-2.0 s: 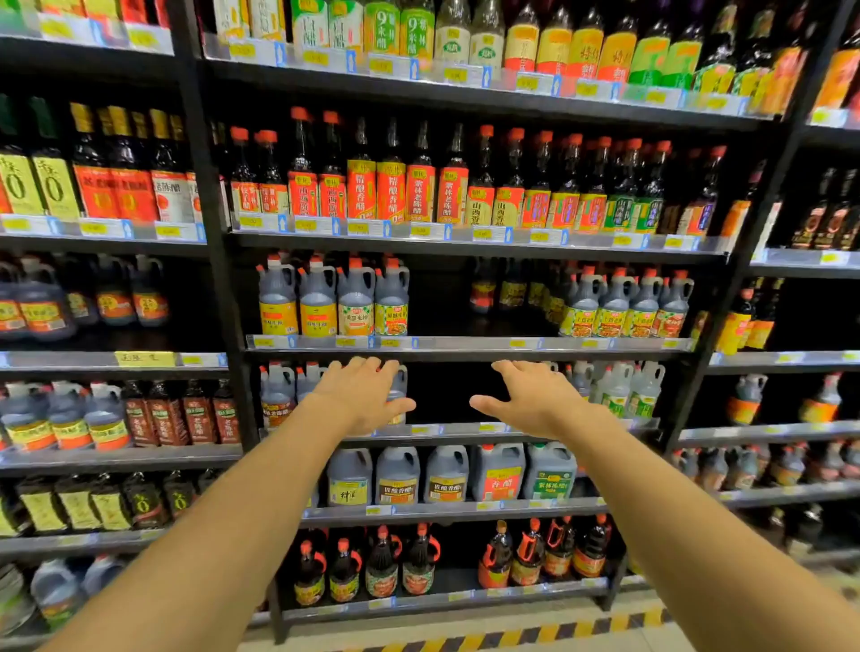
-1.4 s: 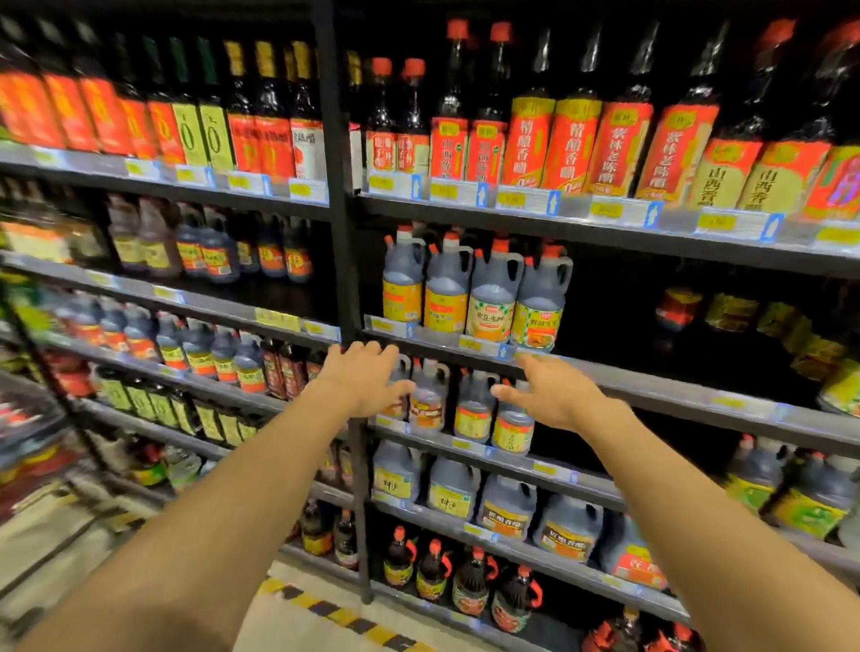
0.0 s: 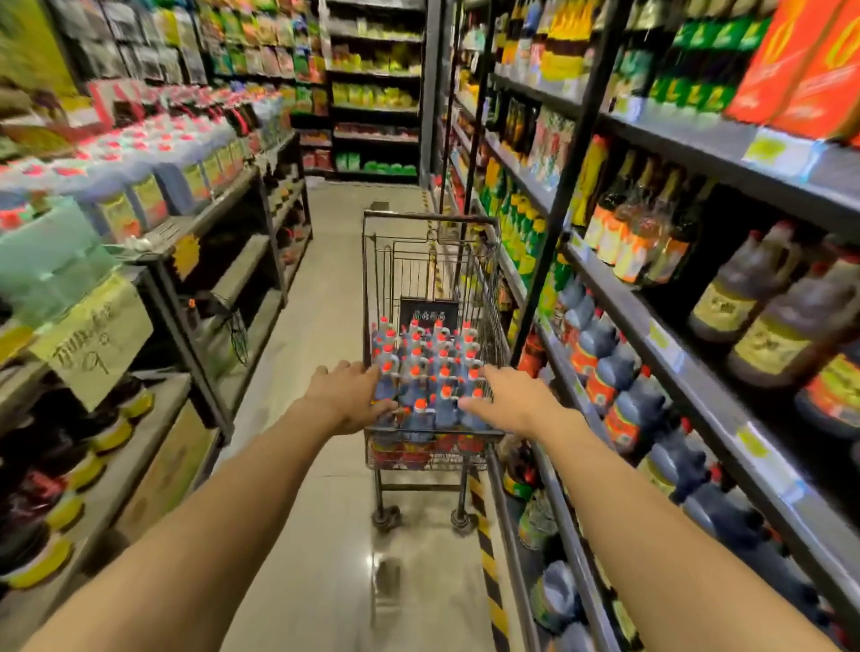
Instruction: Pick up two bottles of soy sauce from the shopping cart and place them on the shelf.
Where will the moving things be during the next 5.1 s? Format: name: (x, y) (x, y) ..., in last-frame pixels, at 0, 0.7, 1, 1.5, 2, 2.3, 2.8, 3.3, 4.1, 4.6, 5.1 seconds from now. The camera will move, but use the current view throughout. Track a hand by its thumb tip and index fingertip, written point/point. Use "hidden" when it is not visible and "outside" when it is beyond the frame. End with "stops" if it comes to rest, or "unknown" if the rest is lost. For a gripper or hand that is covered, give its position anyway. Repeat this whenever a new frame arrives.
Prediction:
soy sauce jug with red and yellow label: (387, 430) (387, 430) (387, 430) (393, 427) (391, 425) (391, 417) (394, 319) (415, 176) (435, 162) (537, 313) hidden
soy sauce jug with red and yellow label: (418, 428) (418, 428) (418, 428) (413, 426) (415, 431) (418, 422) (430, 320) (464, 186) (496, 167) (629, 429) hidden
left hand: (396, 400)/(379, 362) (394, 366)/(379, 352) (393, 388)/(386, 374) (383, 414)/(385, 410) (394, 406)/(391, 411) (387, 399)/(386, 400) (400, 309)/(388, 301) (427, 146)/(427, 137) (474, 106)/(479, 96) (618, 233)/(655, 213) unknown
right hand: (460, 399)/(484, 372) (433, 370)/(448, 364) (421, 393)/(433, 389) (412, 418)/(418, 411) (413, 421)/(416, 417) (419, 408)/(421, 406) (424, 305)/(429, 298) (461, 149)/(467, 139) (511, 95)/(513, 82) (728, 275)/(766, 240) unknown

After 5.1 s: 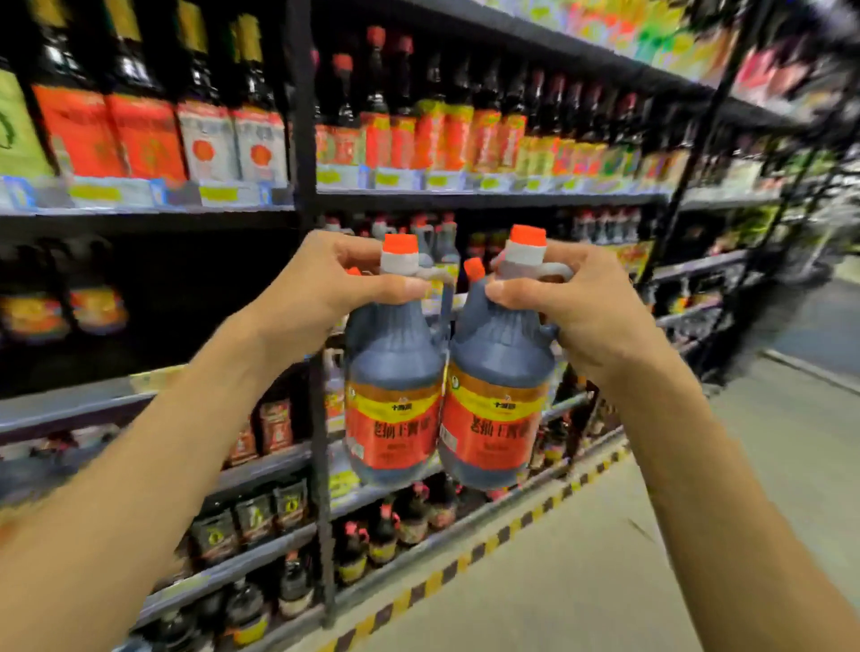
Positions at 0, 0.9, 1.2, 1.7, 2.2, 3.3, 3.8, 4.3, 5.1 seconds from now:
soy sauce jug with red and yellow label: (395, 374) (610, 285) (579, 273) (543, 240) (524, 246) (480, 258) (478, 256) (482, 255) (472, 254)
soy sauce jug with red and yellow label: (496, 372) (655, 295) (614, 275) (565, 241) (541, 246) (503, 255) (504, 254) (502, 253) (496, 252)
left hand: (424, 296)/(428, 279) (625, 255)/(627, 245) (592, 244)/(585, 237) (552, 223)/(548, 211) (527, 236)/(527, 224) (488, 237)/(479, 235) (493, 250)/(462, 246) (501, 246)/(467, 245) (489, 268)/(457, 267)
right hand: (485, 284)/(492, 270) (652, 257)/(653, 249) (608, 245)/(611, 239) (562, 228)/(561, 214) (535, 242)/(534, 227) (501, 239)/(499, 232) (504, 253)/(499, 244) (503, 253)/(497, 244) (496, 268)/(491, 252)

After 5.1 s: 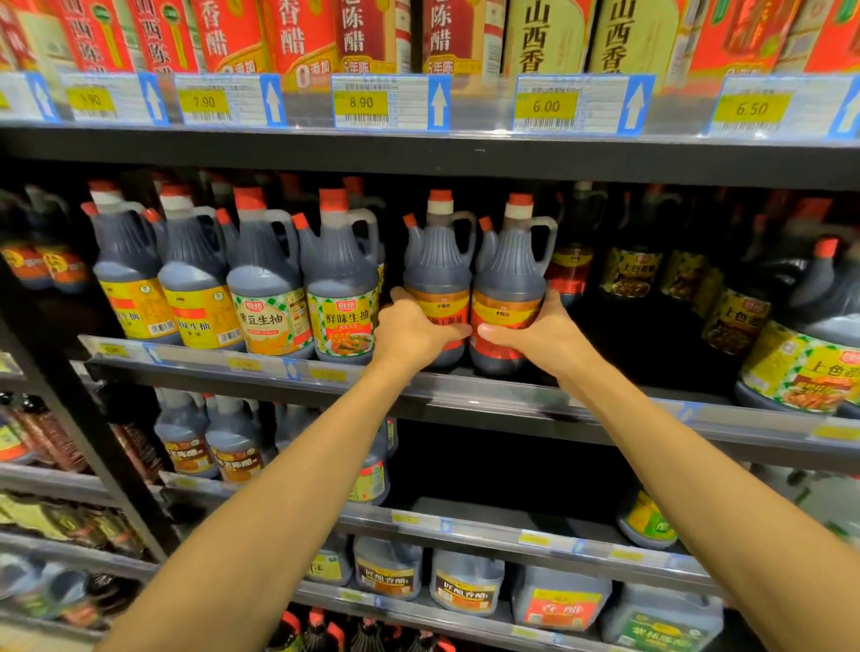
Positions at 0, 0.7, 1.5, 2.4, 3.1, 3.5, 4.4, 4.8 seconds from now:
soy sauce jug with red and yellow label: (437, 286) (439, 268) (429, 265) (428, 266) (427, 262) (422, 275) (422, 275) hidden
soy sauce jug with red and yellow label: (507, 292) (502, 276) (500, 276) (494, 272) (497, 272) (495, 289) (495, 289) hidden
left hand: (472, 324)/(414, 307) (459, 309)/(415, 286) (456, 298)/(404, 281) (452, 295)/(391, 276) (455, 313)/(394, 296) (430, 347)/(416, 338) outside outside
right hand: (474, 328)/(518, 290) (473, 313)/(508, 281) (472, 310)/(516, 289) (467, 305)/(511, 284) (481, 327)/(515, 310) (471, 365)/(498, 344) outside/(17, 433) outside

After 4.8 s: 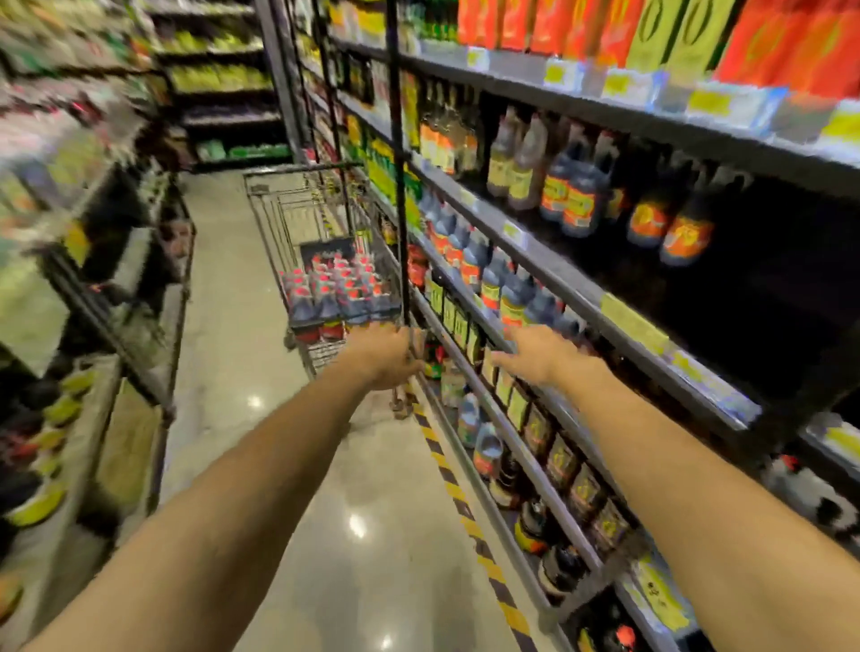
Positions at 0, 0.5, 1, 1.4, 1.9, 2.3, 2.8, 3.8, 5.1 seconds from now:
soy sauce jug with red and yellow label: (356, 311) (356, 311) (356, 311) (356, 311) (356, 311) (356, 316) (340, 320) (336, 318) (343, 177)
soy sauce jug with red and yellow label: (382, 307) (382, 307) (382, 307) (382, 307) (373, 310) (373, 315) (359, 320) (361, 313) (376, 178)
left hand: (425, 362)/(403, 340) (357, 302)/(337, 295) (340, 269)/(330, 270) (347, 272)/(336, 275) (351, 305)/(347, 304) (351, 311)/(349, 308) (338, 316)/(335, 314) (342, 307)/(337, 316) (350, 163)/(352, 167)
right hand: (488, 356)/(509, 341) (388, 292)/(401, 287) (370, 259)/(383, 257) (369, 262)/(379, 262) (377, 296)/(373, 290) (376, 301)/(374, 298) (358, 307)/(358, 305) (351, 307)/(358, 301) (363, 156)/(370, 158)

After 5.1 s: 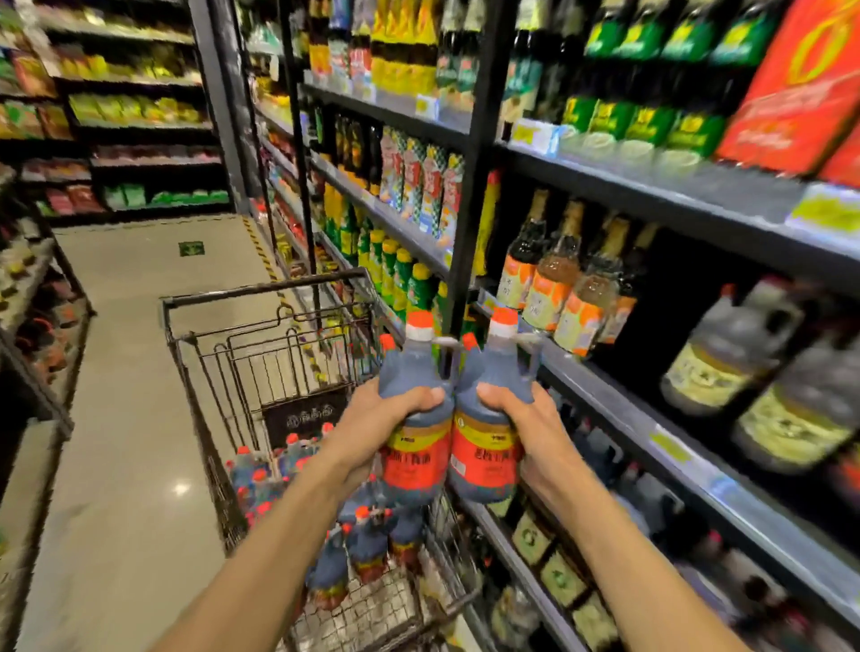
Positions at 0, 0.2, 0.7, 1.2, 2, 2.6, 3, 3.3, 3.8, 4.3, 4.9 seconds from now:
soy sauce jug with red and yellow label: (415, 417) (451, 442) outside hidden hidden hidden hidden hidden hidden hidden hidden
soy sauce jug with red and yellow label: (489, 414) (537, 462) outside hidden hidden hidden hidden hidden hidden hidden hidden
left hand: (442, 398)/(432, 385) (488, 424)/(481, 405) outside unknown
right hand: (475, 385)/(479, 372) (530, 434)/(537, 414) outside unknown

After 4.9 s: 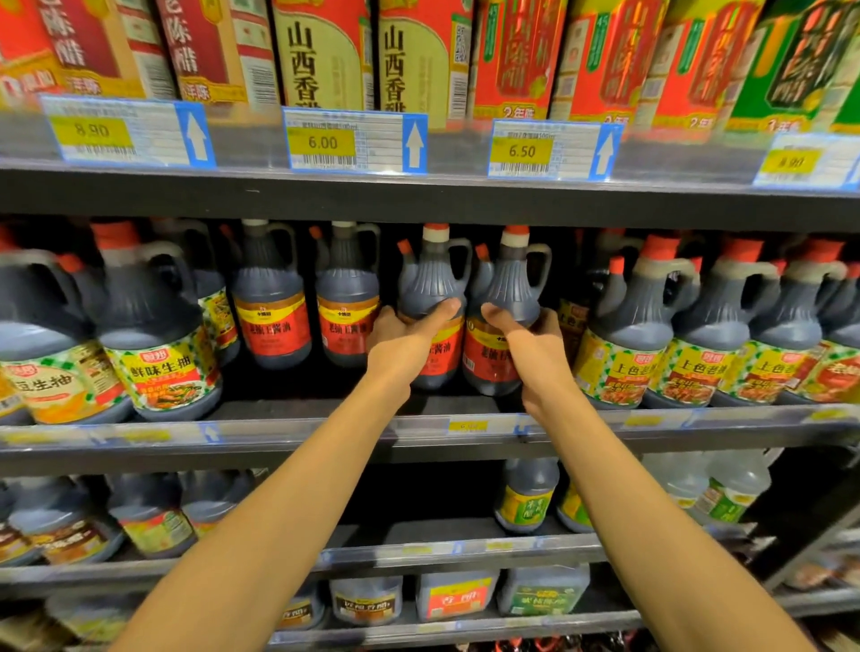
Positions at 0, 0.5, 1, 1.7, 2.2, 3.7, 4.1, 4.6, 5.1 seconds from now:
soy sauce jug with red and yellow label: (433, 309) (434, 297) (437, 295) (435, 293) (432, 292) (279, 373) hidden hidden hidden
soy sauce jug with red and yellow label: (500, 316) (497, 299) (496, 293) (499, 296) (498, 297) hidden hidden hidden hidden
left hand: (452, 294)/(405, 303) (450, 283)/(410, 292) (466, 316)/(405, 303) (453, 323)/(401, 309) (448, 331)/(403, 318) outside unknown
right hand: (485, 304)/(515, 301) (480, 287)/(505, 296) (462, 314)/(509, 311) (470, 330)/(494, 320) (473, 342)/(515, 327) outside unknown

